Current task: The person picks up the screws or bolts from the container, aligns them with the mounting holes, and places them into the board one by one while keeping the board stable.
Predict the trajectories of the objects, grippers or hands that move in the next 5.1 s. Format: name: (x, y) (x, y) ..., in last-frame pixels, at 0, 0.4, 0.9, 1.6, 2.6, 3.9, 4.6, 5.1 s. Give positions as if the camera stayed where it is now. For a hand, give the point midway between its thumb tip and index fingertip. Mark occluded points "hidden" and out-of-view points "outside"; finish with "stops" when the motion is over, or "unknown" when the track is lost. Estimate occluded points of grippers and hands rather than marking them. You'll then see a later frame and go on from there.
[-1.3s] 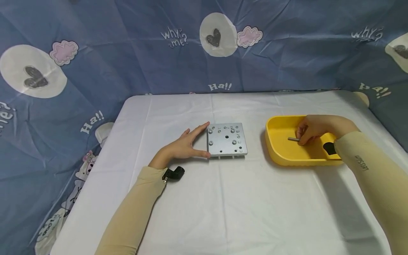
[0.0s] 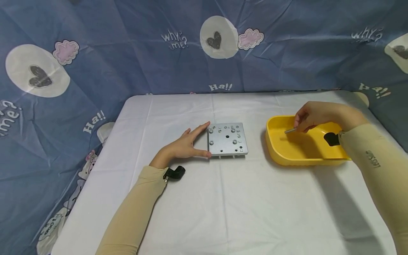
silver metal bolt: (291, 130) (289, 127) (286, 125) (278, 118) (256, 120) (232, 130) (227, 131) (227, 132)
right hand: (293, 131) (291, 126) (284, 121) (273, 114) (251, 116) (229, 124) (223, 126) (222, 127)

